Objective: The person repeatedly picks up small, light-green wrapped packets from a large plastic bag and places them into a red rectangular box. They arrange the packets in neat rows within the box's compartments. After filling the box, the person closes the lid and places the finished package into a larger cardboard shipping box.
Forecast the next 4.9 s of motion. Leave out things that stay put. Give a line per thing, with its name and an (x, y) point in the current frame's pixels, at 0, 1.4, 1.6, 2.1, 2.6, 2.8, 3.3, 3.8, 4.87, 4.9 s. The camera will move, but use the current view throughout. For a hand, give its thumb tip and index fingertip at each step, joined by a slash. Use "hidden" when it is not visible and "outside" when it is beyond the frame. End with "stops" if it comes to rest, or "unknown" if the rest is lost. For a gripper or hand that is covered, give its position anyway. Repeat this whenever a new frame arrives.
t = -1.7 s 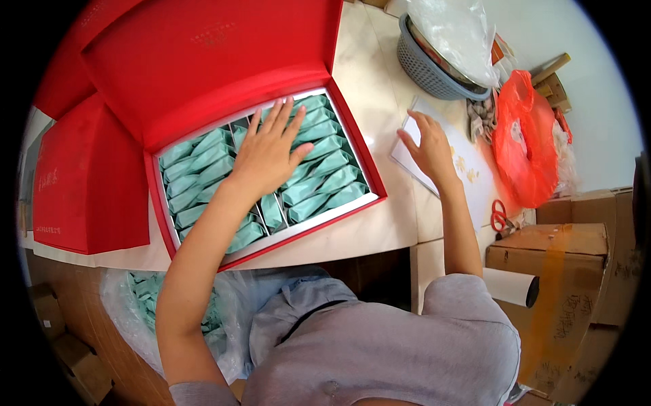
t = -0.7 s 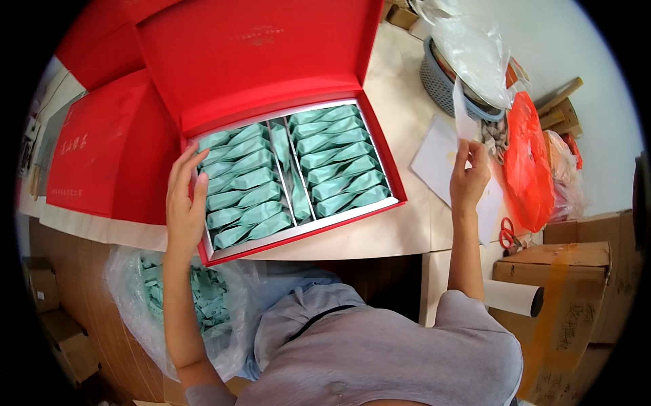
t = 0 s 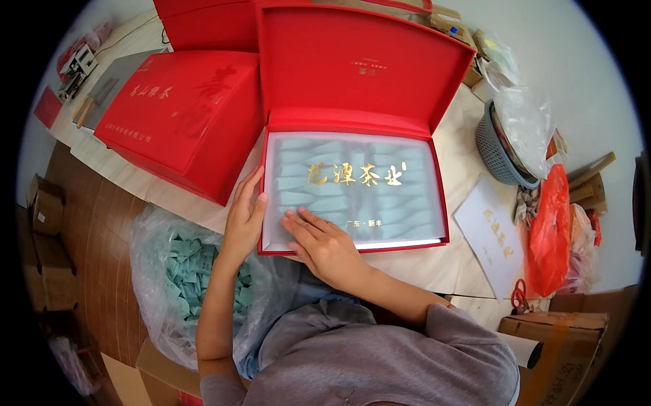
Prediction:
red tea gift box: (352, 178) (347, 198) (345, 211) (341, 183) (176, 91) (155, 86) (157, 77) (151, 79) stops
red tea gift box: hidden hidden hidden hidden hidden hidden hidden outside (202, 373) (202, 374)
clear plastic wrapper: hidden hidden hidden hidden hidden hidden hidden outside (204, 373) (203, 374)
left hand: (264, 194)/(262, 169) (265, 259)/(253, 227) (265, 284)/(257, 255) (278, 317)/(228, 234) (128, 138)/(103, 140) (139, 136)/(107, 132) (210, 111)/(153, 83) (146, 210)/(90, 190) (219, 388)/(218, 383) (218, 391)/(218, 386)
right hand: (299, 246)/(289, 221) (439, 180)/(427, 179) (440, 188)/(426, 186) (468, 190)/(444, 173) (286, 100)/(286, 81) (245, 72)/(263, 49) (275, 10)/(271, 17) (292, 27)/(292, 16) (200, 334)/(193, 334) (200, 334)/(193, 334)

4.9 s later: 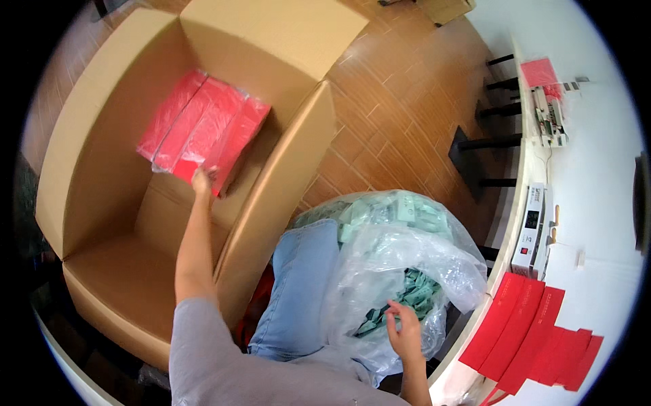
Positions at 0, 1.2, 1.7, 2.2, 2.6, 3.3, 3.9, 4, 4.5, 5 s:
red tea gift box: (234, 142) hidden outside outside outside outside outside outside outside outside
clear plastic wrapper: (232, 142) hidden outside outside outside outside outside outside outside outside
right hand: (390, 316)/(391, 305) (476, 384)/(504, 339) outside outside outside unknown

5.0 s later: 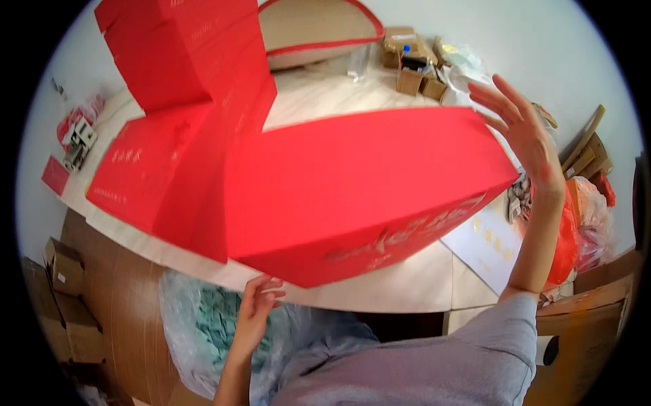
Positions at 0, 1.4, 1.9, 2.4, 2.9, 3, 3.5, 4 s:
red tea gift box: (361, 193) (366, 230) (351, 231) (347, 237) (311, 258) (306, 253) stops
left hand: (270, 293)/(269, 278) (333, 324)/(290, 275) (270, 218)/(237, 181) (253, 201)/(244, 179) (234, 343)/(232, 337) (237, 354)/(231, 350) (223, 376)/(227, 378) (229, 377)/(226, 382)
right hand: (515, 139)/(482, 83) (478, 211)/(462, 218) (476, 156)/(454, 140) (346, 260)/(342, 226) (294, 281)/(288, 256) (255, 326)/(245, 313) (252, 275)/(246, 251) (240, 288)/(247, 290)

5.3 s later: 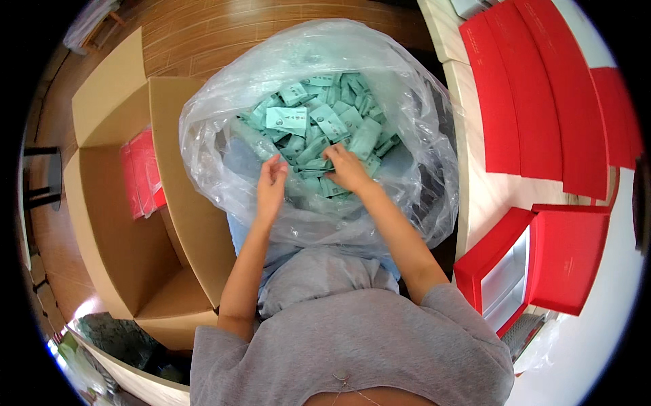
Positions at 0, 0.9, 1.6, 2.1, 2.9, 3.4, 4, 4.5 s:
bunch of light-green tea packets: (320, 167) (314, 196) (314, 190) (319, 179) (334, 194) (292, 174) (288, 177) (296, 177)
left hand: (286, 168)/(278, 155) (289, 162)/(296, 160) (308, 177)/(307, 169) (306, 170)/(324, 169) (350, 210)/(319, 157) (314, 161)/(278, 146) (294, 158)/(277, 154) (310, 164)/(290, 142)
right hand: (328, 174)/(327, 157) (340, 193)/(340, 185) (344, 198)/(342, 198) (348, 198)/(344, 195) (331, 200)/(339, 163) (336, 198)/(345, 183) (331, 207)/(334, 206) (323, 222)/(320, 218)

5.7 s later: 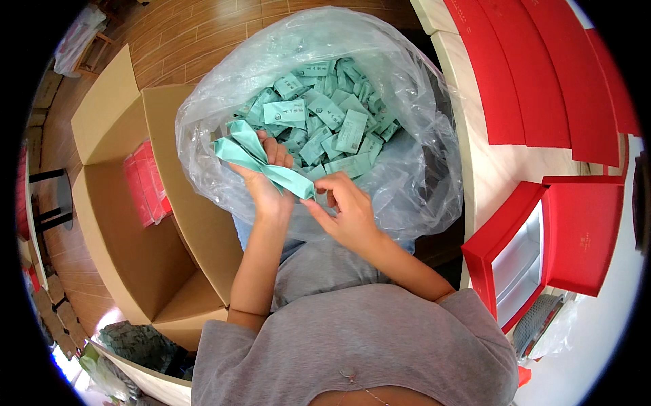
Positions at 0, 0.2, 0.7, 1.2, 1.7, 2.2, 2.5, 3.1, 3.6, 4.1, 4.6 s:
bunch of light-green tea packets: (262, 164) (260, 164) (264, 171) (307, 198) (316, 254) (284, 227) (285, 183) (291, 168) (253, 169) (247, 176) (243, 175)
left hand: (223, 147)/(267, 139) (220, 151)/(260, 140) (231, 157)/(266, 150) (284, 161)/(321, 184) (318, 247)/(337, 237) (289, 218)/(303, 191) (290, 170)/(283, 163) (274, 159)/(296, 144) (216, 169)/(251, 152) (211, 177)/(249, 167) (204, 182)/(229, 153)
right hand: (306, 202)/(317, 187) (312, 198)/(319, 195) (305, 198)/(311, 168) (317, 169)/(313, 156) (317, 202)/(309, 191) (354, 130)/(357, 130) (338, 148)/(340, 142) (306, 193)/(312, 169) (312, 213)/(319, 209) (302, 214)/(303, 210) (300, 218)/(305, 217)

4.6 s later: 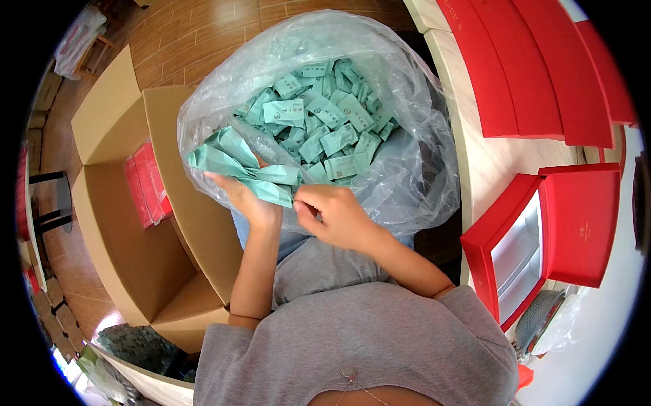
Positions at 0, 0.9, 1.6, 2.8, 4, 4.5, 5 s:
bunch of light-green tea packets: (244, 167) (235, 173) (273, 165) (315, 234) (522, 211) (535, 215) (529, 222)
left hand: (206, 173)/(231, 147) (201, 185)/(225, 157) (265, 150)/(278, 160) (322, 215)/(322, 209) (426, 212)/(426, 209) (536, 209)/(553, 209) (532, 212)/(543, 211)
right hand: (300, 210)/(305, 209) (292, 191)/(300, 201) (288, 220)/(283, 204) (320, 194)/(318, 175) (516, 230)/(534, 226) stops

